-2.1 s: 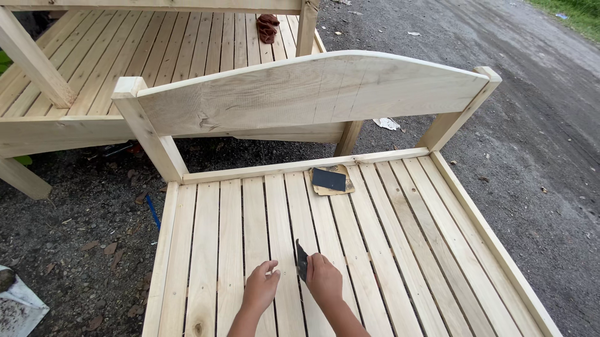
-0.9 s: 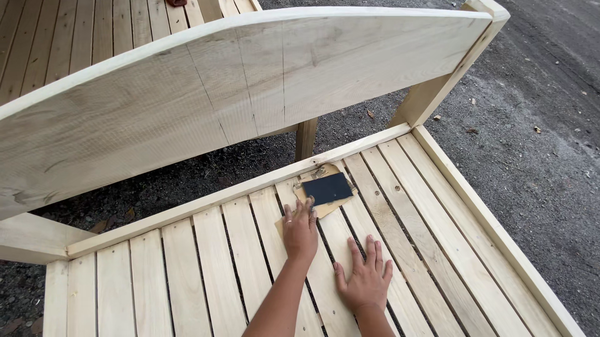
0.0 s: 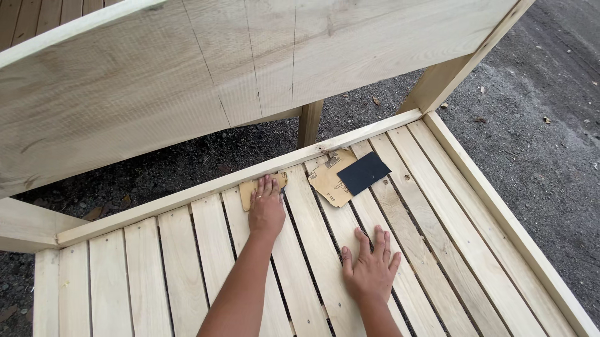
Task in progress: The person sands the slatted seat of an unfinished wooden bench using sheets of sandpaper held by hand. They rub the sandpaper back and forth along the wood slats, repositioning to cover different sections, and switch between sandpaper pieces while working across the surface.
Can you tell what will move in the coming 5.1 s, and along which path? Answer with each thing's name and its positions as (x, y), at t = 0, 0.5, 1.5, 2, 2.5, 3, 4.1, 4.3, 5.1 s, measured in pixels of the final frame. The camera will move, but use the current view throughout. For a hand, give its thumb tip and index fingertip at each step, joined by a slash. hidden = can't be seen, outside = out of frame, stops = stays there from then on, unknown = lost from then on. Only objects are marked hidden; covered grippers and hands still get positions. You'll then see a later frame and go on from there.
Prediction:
folded sandpaper with tan backing: (262, 189) (296, 290) (273, 253) (268, 225) (282, 297) (265, 198) (266, 196) (260, 188) (252, 188)
left hand: (282, 186)/(277, 168) (314, 300)/(313, 273) (293, 266)/(287, 241) (285, 231)/(281, 212) (298, 313)/(297, 286) (279, 201)/(279, 181) (281, 201)/(277, 182) (275, 198)/(271, 180) (268, 200)/(263, 181)

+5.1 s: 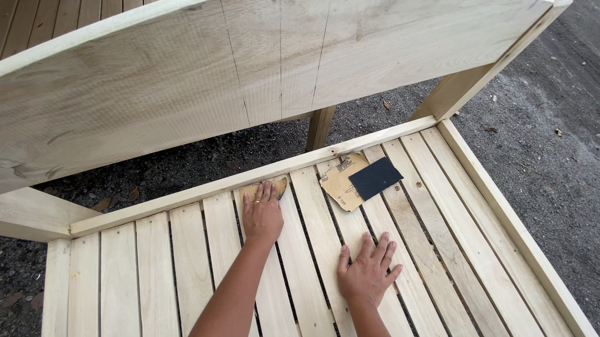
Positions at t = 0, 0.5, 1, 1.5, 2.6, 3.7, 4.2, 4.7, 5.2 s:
folded sandpaper with tan backing: (262, 192) (257, 189) (256, 203) (293, 243) (294, 227) (283, 265) (282, 196) (312, 300) (307, 289)
left hand: (278, 205)/(274, 186) (272, 203)/(267, 184) (271, 215)/(266, 197) (306, 265)/(305, 241) (302, 245)/(306, 223) (296, 287)/(295, 262) (296, 206)/(294, 190) (320, 327)/(324, 300) (320, 314)/(320, 287)

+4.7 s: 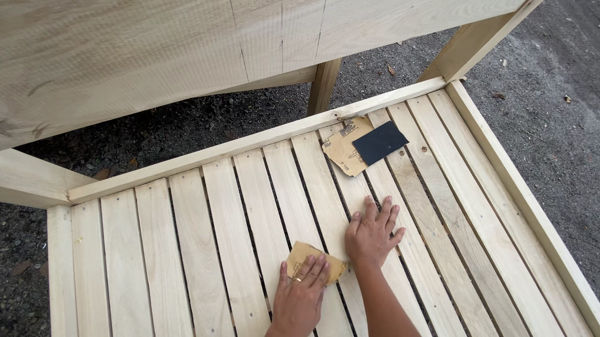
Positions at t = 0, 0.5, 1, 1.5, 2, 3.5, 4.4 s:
folded sandpaper with tan backing: (315, 262) (310, 252) (280, 156) (308, 249) (283, 254) (294, 325) (302, 223)
left hand: (323, 287)/(327, 262) (323, 275)/(322, 250) (295, 165)/(293, 148) (316, 270)/(321, 248) (295, 277)/(296, 251) (273, 300)/(288, 303) (256, 269)/(246, 239)
right hand: (360, 214)/(370, 197) (359, 214)/(370, 197) (358, 215)/(369, 197) (358, 215)/(370, 197) (358, 216)/(371, 198) (296, 304)/(287, 297) (295, 224)/(312, 195)

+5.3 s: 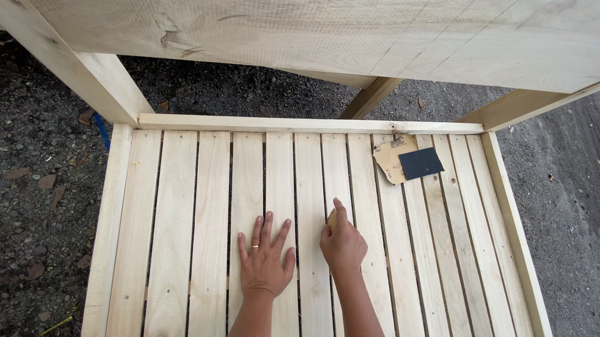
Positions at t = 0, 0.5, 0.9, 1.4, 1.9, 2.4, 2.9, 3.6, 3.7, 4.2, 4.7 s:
folded sandpaper with tan backing: (333, 221) (333, 215) (329, 183) (331, 190) (329, 191) (330, 175) (328, 182) (331, 202) (329, 194) (330, 186) (332, 193)
right hand: (332, 228)/(338, 201) (328, 205)/(333, 204) (326, 168)/(333, 162) (328, 188)/(337, 172) (328, 189)/(333, 168) (326, 171)/(337, 156) (325, 172)/(326, 167) (328, 190)/(334, 174) (327, 182)/(334, 165) (326, 182)/(333, 166) (334, 179)/(339, 165)

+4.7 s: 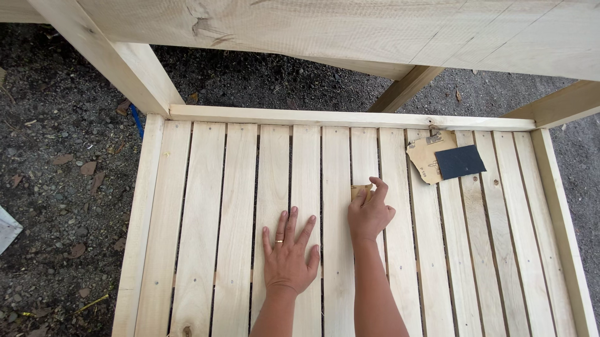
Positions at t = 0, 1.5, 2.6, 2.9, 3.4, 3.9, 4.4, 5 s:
folded sandpaper with tan backing: (361, 195) (368, 143) (376, 324) (379, 327) (402, 295) (376, 274) (343, 267) (328, 249)
left hand: (315, 246)/(312, 217) (315, 248)/(312, 215) (320, 309)/(321, 284) (322, 307)/(323, 281) (309, 255)/(316, 227) (318, 208)/(331, 186) (316, 248)/(341, 239) (293, 230)/(320, 214)
right hand: (363, 180)/(369, 166) (332, 152)/(356, 124) (354, 332)/(400, 304) (396, 312)/(408, 299) (407, 281)/(438, 281) (377, 265)/(406, 262) (345, 264)/(373, 263) (335, 252)/(352, 251)

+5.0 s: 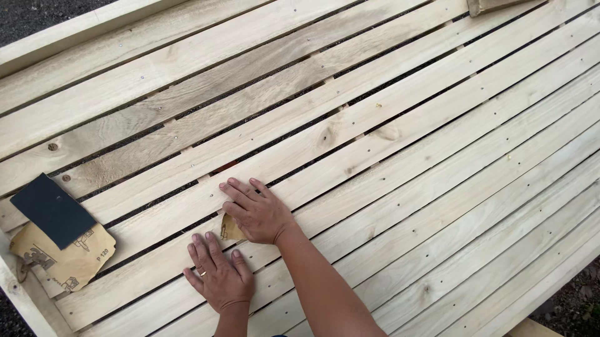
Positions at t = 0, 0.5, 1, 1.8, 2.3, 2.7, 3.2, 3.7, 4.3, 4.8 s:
folded sandpaper with tan backing: (233, 226) (358, 258) (366, 273) (354, 266) (428, 298) (382, 319) (482, 269) (408, 299) (392, 297) (395, 277)
left hand: (235, 250)/(207, 233) (235, 242)/(207, 221) (232, 233)/(200, 215) (345, 295)/(348, 253) (423, 307)/(450, 294) (375, 326)/(400, 318) (491, 287)/(505, 266) (412, 314)/(428, 294) (394, 312)/(413, 294) (389, 289)/(406, 274)
right hand: (233, 216)/(223, 201) (379, 242)/(382, 236) (379, 257)/(385, 252) (377, 267)/(373, 268) (438, 311)/(433, 307) (441, 319)/(442, 324) (437, 318)/(431, 323) (450, 320)/(436, 314) (449, 317)/(432, 313) (432, 311)/(425, 319)

